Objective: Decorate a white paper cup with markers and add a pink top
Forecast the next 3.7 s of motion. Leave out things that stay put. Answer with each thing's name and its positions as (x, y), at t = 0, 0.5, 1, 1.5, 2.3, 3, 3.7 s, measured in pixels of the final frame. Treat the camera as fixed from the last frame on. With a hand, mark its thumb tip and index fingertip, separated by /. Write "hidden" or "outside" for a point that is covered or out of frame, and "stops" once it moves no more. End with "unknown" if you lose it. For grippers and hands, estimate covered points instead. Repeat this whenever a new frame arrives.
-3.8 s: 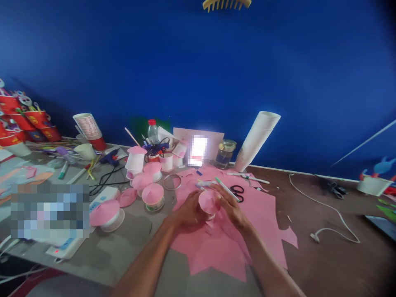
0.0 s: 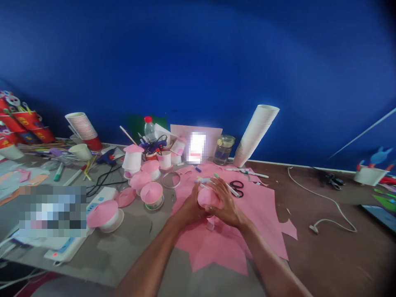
right hand: (204, 206)/(205, 185) (207, 209)/(204, 187) (207, 203)/(205, 185) (221, 183)/(215, 182) (215, 189)/(214, 186) (207, 200)/(204, 184) (210, 204)/(208, 180)

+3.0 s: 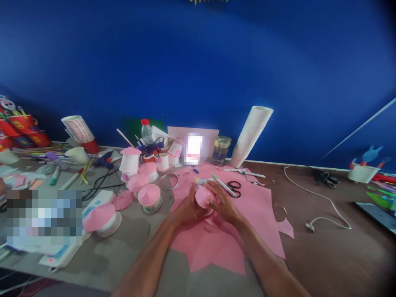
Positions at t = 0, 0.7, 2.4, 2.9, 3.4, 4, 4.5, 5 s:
left hand: (210, 212)/(194, 180) (212, 212)/(194, 179) (213, 213)/(203, 187) unknown
right hand: (205, 201)/(202, 185) (208, 205)/(205, 181) (203, 197)/(207, 186) (201, 197)/(208, 183) (200, 198)/(206, 185) (200, 197)/(206, 184) (203, 196)/(205, 184) (212, 191)/(208, 180)

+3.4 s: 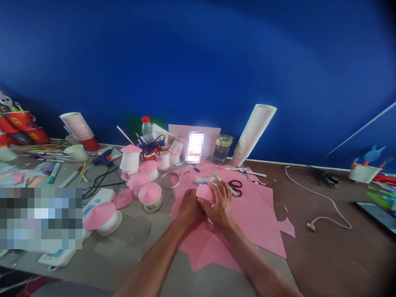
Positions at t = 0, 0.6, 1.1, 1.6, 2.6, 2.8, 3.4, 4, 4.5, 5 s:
right hand: (201, 197)/(207, 184) (201, 196)/(207, 183) (205, 195)/(207, 183) (213, 191)/(210, 179) (225, 182)/(219, 187) (213, 189)/(215, 185) (214, 189)/(214, 186) (209, 197)/(209, 180) (200, 204)/(197, 189) (215, 190)/(210, 181)

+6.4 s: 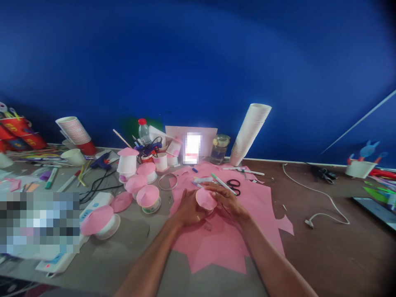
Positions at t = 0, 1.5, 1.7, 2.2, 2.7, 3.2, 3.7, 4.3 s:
left hand: (206, 213)/(207, 194) (200, 212)/(202, 189) (194, 200)/(198, 190) (199, 190)/(193, 201) (201, 191)/(195, 201) (202, 192)/(195, 202) (198, 188)/(193, 198) (203, 192)/(197, 201)
right hand: (210, 192)/(204, 188) (212, 187)/(211, 181) (212, 187)/(211, 181) (212, 186)/(210, 185) (212, 187)/(210, 186) (212, 187)/(214, 187) (215, 184)/(214, 192) (215, 185)/(214, 187)

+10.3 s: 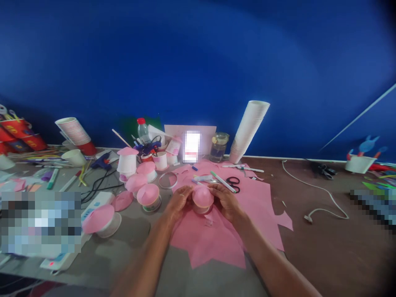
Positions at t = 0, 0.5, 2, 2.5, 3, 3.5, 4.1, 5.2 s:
left hand: (196, 185)/(189, 195) (197, 187)/(189, 195) (196, 186)/(189, 195) (199, 189)/(190, 196) (199, 190)/(189, 196) (201, 191)/(192, 197) (201, 191)/(192, 197) (196, 186)/(188, 195)

